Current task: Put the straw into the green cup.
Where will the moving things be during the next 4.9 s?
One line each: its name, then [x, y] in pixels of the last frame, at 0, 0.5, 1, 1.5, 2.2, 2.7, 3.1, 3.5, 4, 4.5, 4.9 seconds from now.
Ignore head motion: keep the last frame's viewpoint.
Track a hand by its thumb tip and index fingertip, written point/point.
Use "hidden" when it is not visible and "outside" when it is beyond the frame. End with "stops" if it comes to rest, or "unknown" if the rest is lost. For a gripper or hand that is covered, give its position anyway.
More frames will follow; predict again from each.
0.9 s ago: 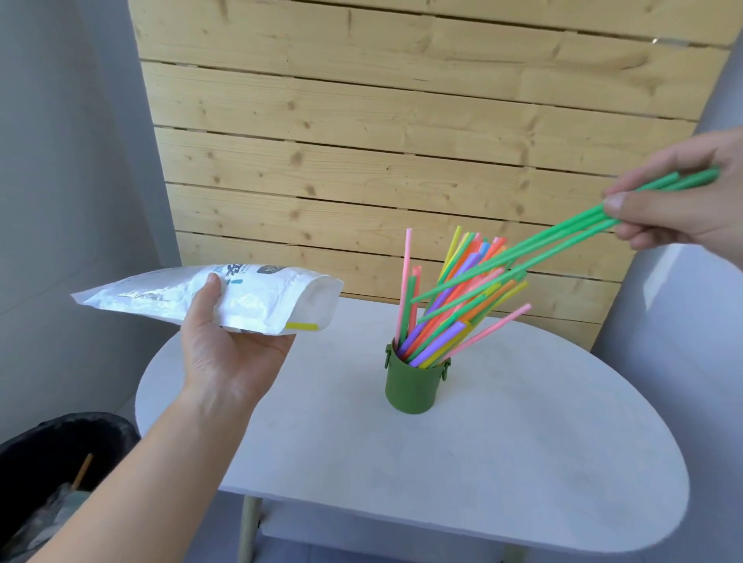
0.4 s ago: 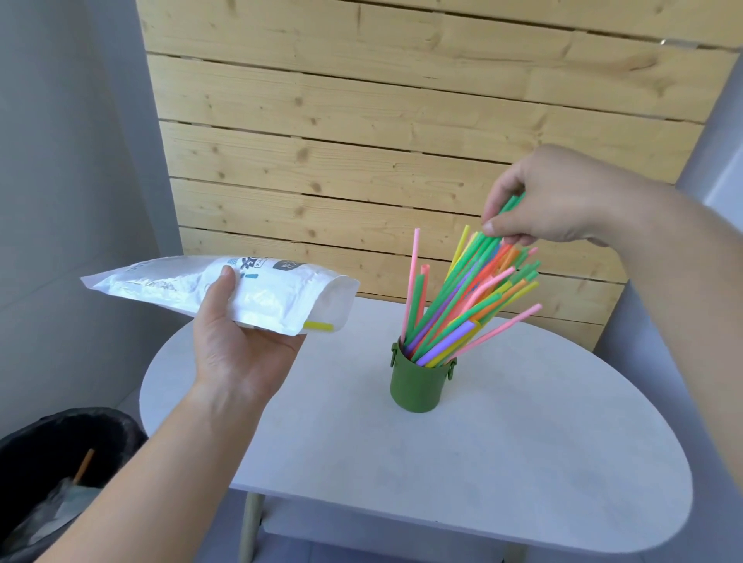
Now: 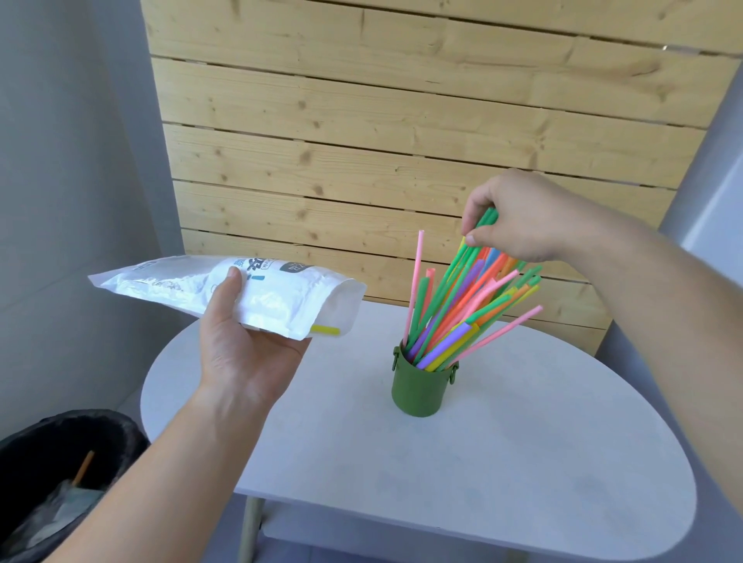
white plastic straw wrapper: [238, 293] [242, 293] [243, 293] [245, 292] [219, 269] [277, 184] [214, 200] [198, 284] [229, 304] [244, 310] [249, 309]
bunch of green straws: [453, 279] [451, 289] [449, 294] [447, 285] stops
yellow straw: [323, 330] [327, 333] [328, 333] [330, 335] [294, 253] [258, 172] [360, 375] [371, 261] [507, 260] [481, 263] [449, 305]
left hand: [250, 263]/[272, 261] [256, 264]/[274, 259] [255, 264]/[274, 258] [256, 264]/[275, 256] [262, 255]/[281, 248] [344, 286]/[348, 261] [311, 270]/[318, 251] [223, 253]/[247, 248] [244, 272]/[264, 271] [265, 278]/[282, 276] [272, 281]/[288, 280]
right hand: [462, 238]/[465, 239] [457, 253]/[460, 253] [447, 256]/[459, 261] [439, 239]/[458, 248] [416, 258]/[381, 285] [374, 341]/[327, 345] [367, 334]/[340, 353] [419, 242]/[417, 246] [554, 182]/[564, 173] [506, 196]/[519, 175] [459, 247]/[463, 242]

